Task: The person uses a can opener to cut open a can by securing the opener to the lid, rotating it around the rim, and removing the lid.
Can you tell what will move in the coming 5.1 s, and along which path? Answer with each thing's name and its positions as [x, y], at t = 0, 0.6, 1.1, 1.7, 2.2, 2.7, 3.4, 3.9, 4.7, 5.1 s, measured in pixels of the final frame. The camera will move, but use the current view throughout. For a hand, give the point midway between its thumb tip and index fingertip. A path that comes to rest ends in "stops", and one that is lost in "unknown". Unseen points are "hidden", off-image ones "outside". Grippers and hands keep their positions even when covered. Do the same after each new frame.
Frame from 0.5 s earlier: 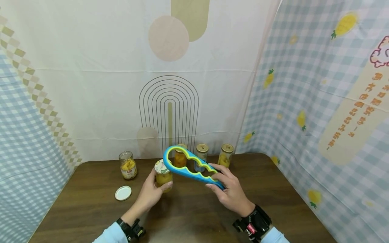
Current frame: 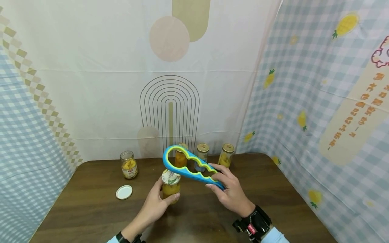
blue and green jar opener: [192, 166] [192, 166] [188, 168] [183, 170] [183, 172] [182, 173] [183, 177] [183, 183] [184, 176] [197, 168]
short jar of yellow fruit: [171, 188] [173, 184] [176, 184] [178, 185] [177, 186] [177, 188] [178, 192] [178, 200] [177, 197] [172, 194]
white patterned lid: [171, 177] [173, 172] [179, 171] [182, 170] [182, 172] [182, 173] [183, 177] [181, 183] [184, 176] [196, 168]
left hand: [176, 182] [178, 179] [182, 180] [185, 179] [183, 180] [183, 181] [186, 187] [184, 193] [182, 192] [178, 190]
right hand: [209, 183] [209, 183] [205, 185] [201, 186] [200, 189] [199, 191] [205, 192] [205, 196] [206, 190] [214, 186]

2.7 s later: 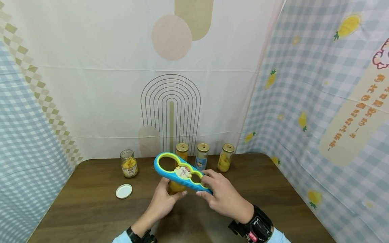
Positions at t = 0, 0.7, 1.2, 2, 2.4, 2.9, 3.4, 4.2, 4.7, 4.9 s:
blue and green jar opener: [183, 173] [184, 176] [183, 183] [185, 175] [197, 168] [200, 170] stops
short jar of yellow fruit: [177, 187] [179, 191] [179, 199] [178, 196] [173, 193] [170, 191] [162, 182] [159, 175] [160, 171] [160, 168]
white patterned lid: [183, 173] [184, 176] [182, 183] [184, 175] [197, 168] [200, 170] stops
left hand: [183, 181] [187, 187] [184, 192] [182, 191] [178, 189] [176, 189] [168, 180] [164, 173] [164, 169] [164, 166]
right hand: [200, 190] [206, 191] [206, 195] [206, 190] [214, 186] [217, 187] [221, 187] [221, 189] [219, 188] [218, 189]

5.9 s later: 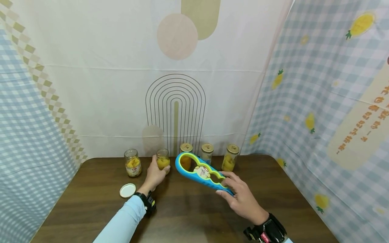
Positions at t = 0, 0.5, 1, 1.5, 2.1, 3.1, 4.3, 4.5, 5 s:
blue and green jar opener: [202, 173] [203, 173] [202, 173] [201, 172] [199, 173] [193, 175] [192, 175] [192, 172] [198, 166]
white patterned lid: [202, 172] [202, 172] [201, 172] [201, 172] [198, 172] [192, 175] [191, 175] [189, 177] [175, 179]
left hand: [166, 161] [166, 161] [166, 160] [163, 169] [175, 181] [191, 168] [189, 167] [192, 171] [182, 173]
right hand: [219, 191] [219, 191] [219, 191] [218, 190] [216, 190] [212, 193] [211, 192] [212, 190] [216, 186]

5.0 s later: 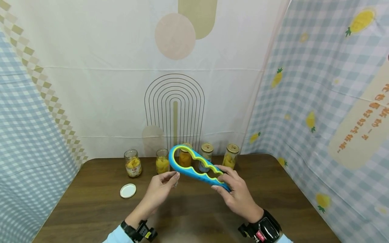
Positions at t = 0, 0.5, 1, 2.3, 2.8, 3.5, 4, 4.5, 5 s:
blue and green jar opener: [197, 166] [199, 165] [199, 165] [199, 166] [199, 166] [200, 166] [205, 163] [211, 159] [212, 160]
white patterned lid: [174, 180] [168, 180] [164, 187] [161, 190] [161, 186] stops
left hand: [182, 173] [173, 177] [168, 184] [164, 194] [165, 188] [165, 185] [165, 185] [169, 191] [172, 197]
right hand: [215, 186] [216, 184] [217, 184] [216, 186] [216, 185] [218, 185] [221, 181] [227, 178] [227, 180]

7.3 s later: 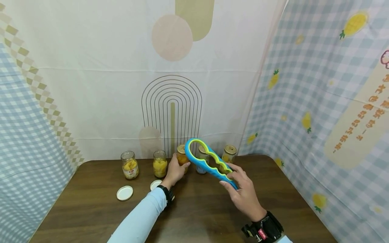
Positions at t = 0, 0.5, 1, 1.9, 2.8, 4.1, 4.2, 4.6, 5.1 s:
blue and green jar opener: [209, 162] [207, 162] [201, 163] [195, 170] [197, 173] [194, 183] [194, 181] [203, 168] [214, 165]
tall jar of orange fruit: [182, 159] [183, 171] [185, 182] [189, 184] [190, 187] [190, 201] [190, 200] [184, 190] [176, 186]
gold metal lid: [182, 149] [183, 158] [187, 168] [195, 170] [196, 173] [193, 183] [193, 181] [203, 168] [214, 164]
left hand: [184, 157] [188, 167] [191, 179] [195, 179] [196, 183] [196, 193] [195, 192] [190, 187] [182, 184]
right hand: [224, 181] [222, 180] [217, 181] [212, 187] [215, 190] [215, 194] [215, 194] [221, 186] [229, 184]

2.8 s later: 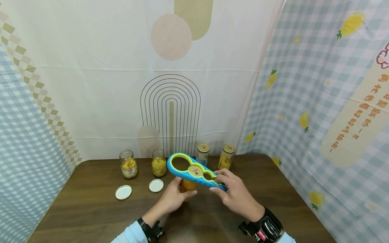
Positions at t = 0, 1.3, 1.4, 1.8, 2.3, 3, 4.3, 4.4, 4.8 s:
blue and green jar opener: [196, 172] [193, 182] [193, 179] [202, 167] [213, 164] [213, 164] [210, 165] stops
tall jar of orange fruit: [189, 186] [189, 199] [189, 198] [183, 189] [175, 185] [180, 176] [182, 160] stops
gold metal lid: [195, 171] [192, 182] [192, 180] [202, 167] [212, 163] [213, 162] [209, 163] stops
left hand: [194, 182] [195, 192] [194, 191] [189, 186] [181, 183] [184, 175] [185, 158] stops
right hand: [213, 189] [214, 193] [214, 193] [220, 185] [227, 182] [228, 183] [224, 184] stops

